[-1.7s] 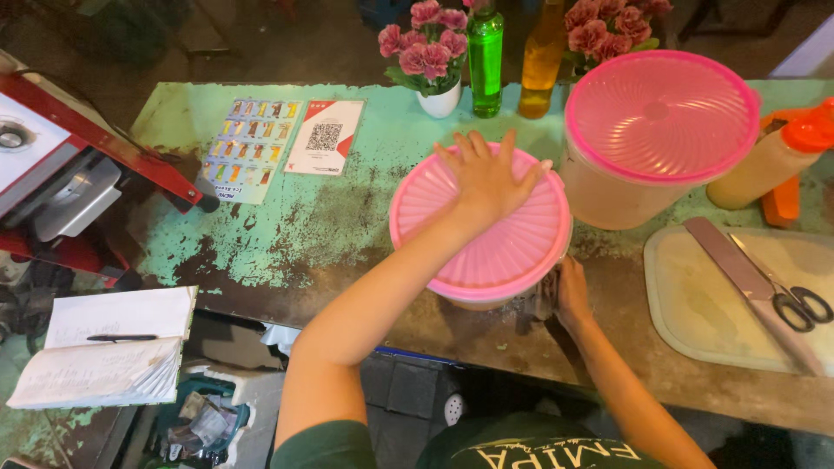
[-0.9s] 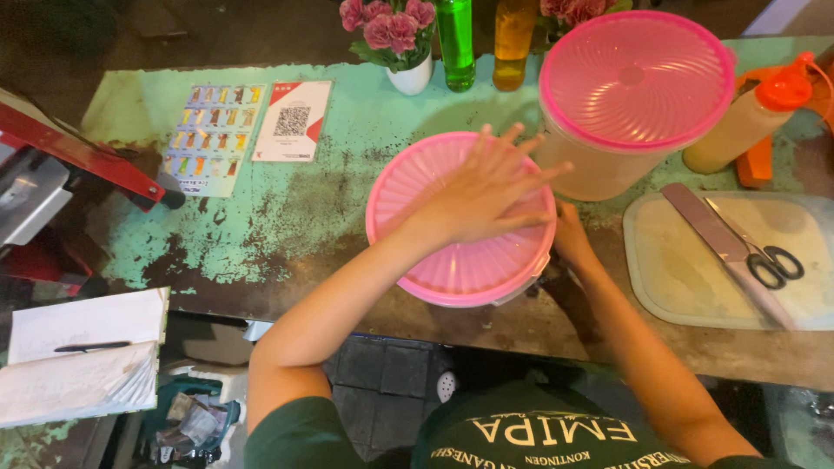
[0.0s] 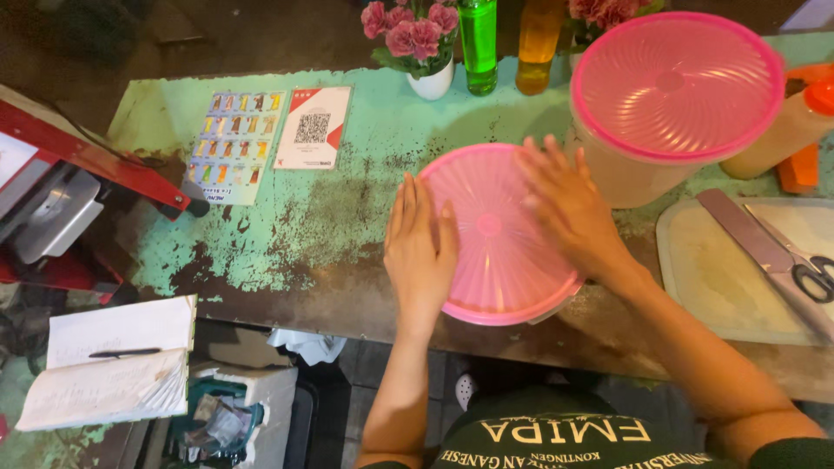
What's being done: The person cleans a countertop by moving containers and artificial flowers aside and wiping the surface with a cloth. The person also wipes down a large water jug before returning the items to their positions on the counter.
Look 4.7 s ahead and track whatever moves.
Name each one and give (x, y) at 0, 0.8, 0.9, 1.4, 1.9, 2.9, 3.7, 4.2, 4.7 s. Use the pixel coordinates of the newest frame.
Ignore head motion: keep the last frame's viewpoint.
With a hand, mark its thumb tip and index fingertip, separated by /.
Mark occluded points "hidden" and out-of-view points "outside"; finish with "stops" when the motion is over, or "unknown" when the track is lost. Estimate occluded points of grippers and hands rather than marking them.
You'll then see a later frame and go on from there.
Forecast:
plastic container with light pink lid: (490, 233) (520, 239) (524, 223) (533, 229) (538, 230) (540, 227) (504, 215) (502, 211) (499, 208)
brown cleaning cloth: hidden (661, 246) (628, 196) (514, 202) (546, 178) (580, 206) (611, 216) (620, 220) (601, 211)
left hand: (447, 208)/(420, 178) (428, 189)/(439, 167) (433, 179)/(447, 161) (440, 173)/(453, 172) (446, 166)/(465, 160) (467, 173)/(471, 163) (418, 223)/(391, 197) (442, 261)/(409, 238) (437, 173)/(430, 140)
right hand: (547, 202)/(537, 159) (669, 205)/(668, 203) (624, 172)/(631, 162) (509, 247)/(481, 195) (530, 198)/(518, 172) (571, 238)/(552, 205) (584, 215)/(573, 201) (598, 215)/(591, 203) (582, 210)/(572, 201)

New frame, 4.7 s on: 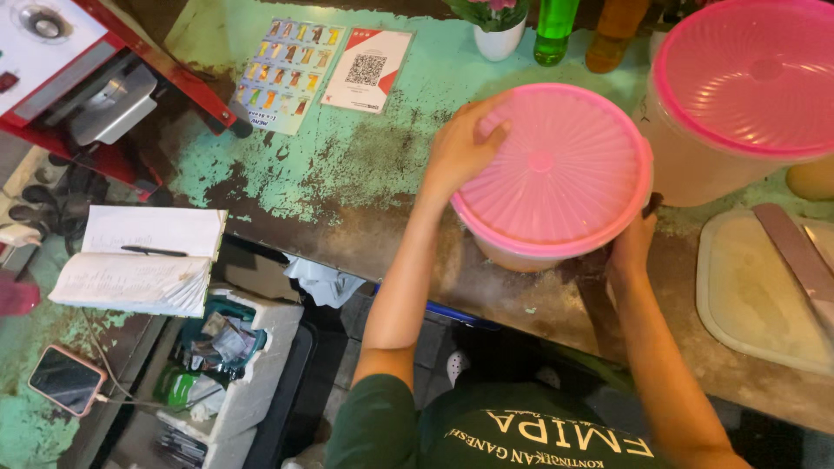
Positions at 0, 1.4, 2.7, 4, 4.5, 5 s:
plastic container with light pink lid: (547, 179) (508, 143) (445, 97) (430, 88) stops
brown cleaning cloth: (649, 206) (553, 241) (598, 259) (603, 256) (602, 259) (699, 223)
green syrup bottle: (555, 27) (555, 27) (555, 27) outside (593, 12) (634, 190)
left hand: (498, 124)/(499, 88) (462, 181)/(419, 158) (391, 123)/(387, 101) (581, 29)/(546, 11) (587, 84)/(556, 69) (602, 244)/(595, 203)
right hand: (630, 200)/(621, 191) (582, 190)/(576, 182) (616, 231)/(613, 219) (620, 227)/(614, 222) (622, 230)/(617, 227) (766, 207)/(730, 193)

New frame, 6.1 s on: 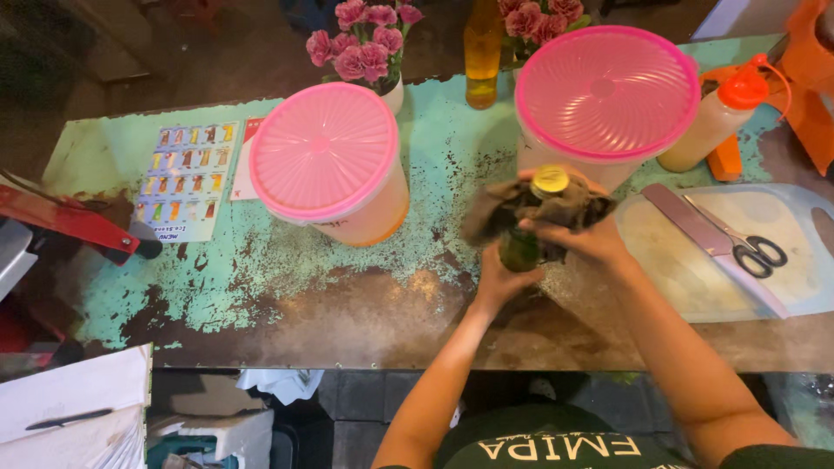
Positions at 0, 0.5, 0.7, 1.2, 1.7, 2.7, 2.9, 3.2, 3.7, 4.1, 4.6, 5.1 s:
brown cleaning cloth: (541, 212) (583, 183) (553, 212) (575, 216) (573, 215) (575, 212) (542, 267) (556, 245) (556, 268) (545, 264) (544, 263) (493, 242)
green syrup bottle: (525, 234) (526, 230) (527, 243) (525, 231) (529, 231) (543, 216) (545, 210) (542, 240) (565, 225) (555, 259) (542, 250) (431, 299)
left hand: (543, 270)/(528, 235) (542, 270)/(526, 233) (541, 273)/(526, 235) (543, 270)/(533, 231) (541, 270)/(529, 232) (562, 215)/(522, 196) (560, 210)/(552, 195) (552, 235)/(555, 222) (578, 195)/(557, 186) (566, 203)/(556, 215) (527, 186)/(526, 198) (344, 303)/(355, 312)
right hand: (525, 233)/(530, 174) (562, 200)/(584, 138) (507, 202)/(513, 179) (563, 220)/(582, 196) (583, 201)/(556, 183) (573, 195)/(555, 187) (553, 218)/(544, 210) (550, 203)/(532, 202) (544, 187)/(526, 190) (513, 223)/(507, 209) (529, 215)/(525, 203) (479, 232)/(483, 223)

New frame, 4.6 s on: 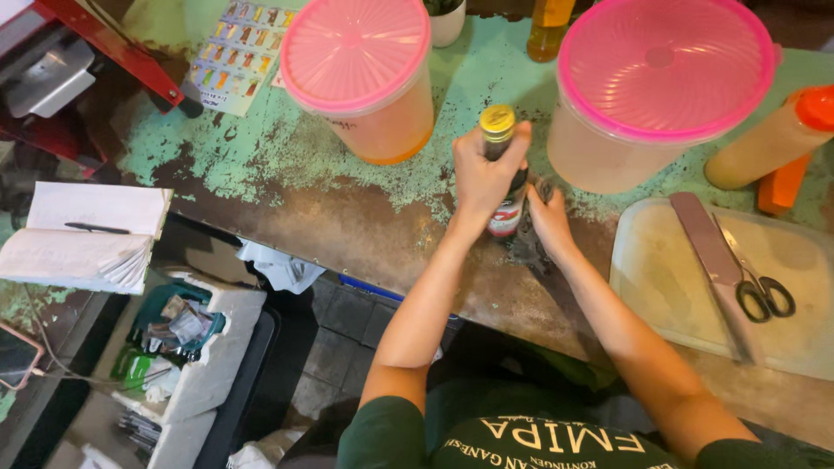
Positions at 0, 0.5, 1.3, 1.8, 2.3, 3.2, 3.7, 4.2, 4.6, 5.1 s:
brown cleaning cloth: (534, 228) (487, 193) (484, 226) (481, 203) (495, 202) (520, 187) (498, 194) stops
green syrup bottle: (504, 186) (406, 218) (406, 215) (387, 189) (392, 174) (457, 106) (488, 60) outside outside outside
amber syrup bottle: (550, 26) (550, 26) (550, 26) (550, 26) (550, 26) (550, 26) (550, 26) (550, 26) (550, 26) outside
left hand: (523, 128)/(521, 142) (332, 201)/(340, 213) (339, 213)/(344, 227) (387, 158)/(384, 182) (413, 163)/(399, 188) (496, 106)/(470, 107) outside (456, 134)/(447, 110) (449, 131)/(446, 112) (454, 108)/(456, 90)
right hand: (534, 175)/(539, 164) (482, 178)/(492, 174) (491, 207)/(506, 204) (479, 192)/(480, 191) (484, 196)/(505, 196) (548, 170)/(533, 180) (462, 104)/(502, 66) (467, 24)/(511, 1) (464, 12)/outside (530, 34)/(584, 26)

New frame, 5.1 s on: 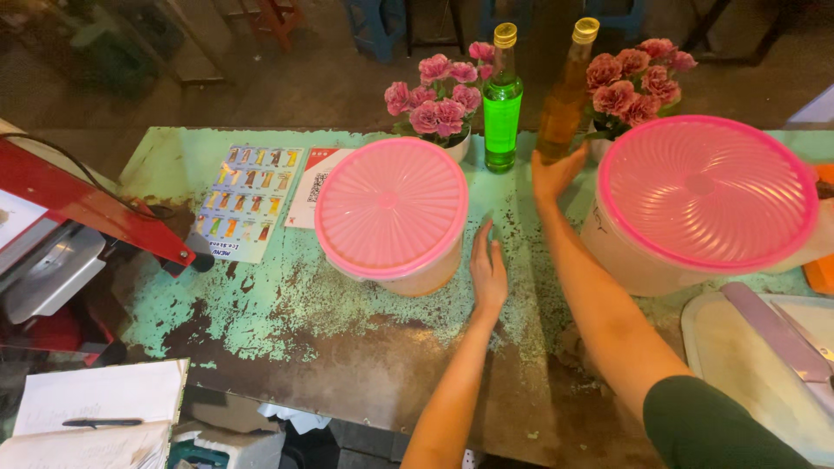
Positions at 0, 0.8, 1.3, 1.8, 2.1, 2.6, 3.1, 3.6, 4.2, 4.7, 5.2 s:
brown cleaning cloth: (573, 352) (573, 352) (610, 361) (546, 359) (590, 330) (587, 387) (591, 366) (566, 352) (570, 367) (579, 362) (595, 360)
amber syrup bottle: (566, 104) (537, 219) (541, 303) (536, 302) (546, 297) (545, 304) (548, 311) (547, 321) (549, 322) (552, 320) (551, 312)
left hand: (494, 239)/(489, 219) (538, 271)/(505, 223) (568, 349)/(544, 306) (564, 342)/(543, 302) (567, 339)/(551, 304) (568, 345)/(553, 304) (576, 340)/(551, 293) (531, 455)/(520, 414) outside/(532, 436) outside/(544, 433) (558, 459)/(554, 423)
right hand: (535, 148)/(588, 138) (515, 262)/(548, 237) (576, 372)/(582, 337) (581, 313)/(572, 280) (626, 278)/(604, 253) (583, 294)/(586, 305) (543, 286)/(572, 272) (544, 292)/(572, 275) (544, 299)/(570, 283) (550, 291)/(579, 281) (539, 308)/(577, 288)

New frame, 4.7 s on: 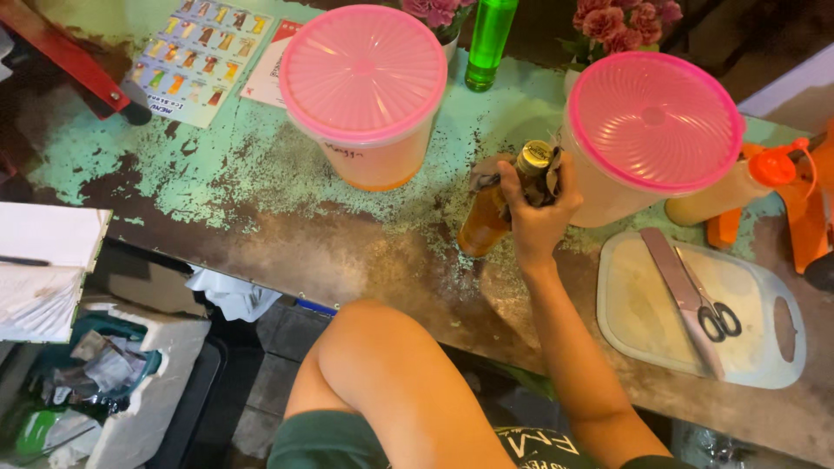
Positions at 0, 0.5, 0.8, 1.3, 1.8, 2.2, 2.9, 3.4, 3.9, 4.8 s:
brown cleaning cloth: (521, 177) (525, 186) (542, 204) (531, 219) (519, 233) (511, 246) (519, 241) (541, 223) (517, 246) (523, 240)
amber syrup bottle: (496, 210) (500, 202) (509, 194) (500, 201) (503, 202) (508, 200) (500, 210) (518, 188) (512, 218) (519, 192)
left hand: (472, 315)/(469, 290) (479, 300)/(481, 276) (503, 209)/(494, 169) (508, 225)/(490, 182) (505, 224)/(492, 180) (505, 221)/(497, 176) (487, 222)/(477, 177) (549, 174)/(542, 180) (547, 196)/(526, 212) (548, 174)/(534, 194)
right hand: (503, 164)/(531, 162) (489, 184)/(527, 172) (502, 197)/(534, 179) (539, 202)/(521, 197) (527, 201)/(520, 189) (527, 208)/(526, 190) (524, 221)/(520, 205) (542, 205)/(534, 194) (514, 216)/(506, 210) (517, 230)/(508, 232)

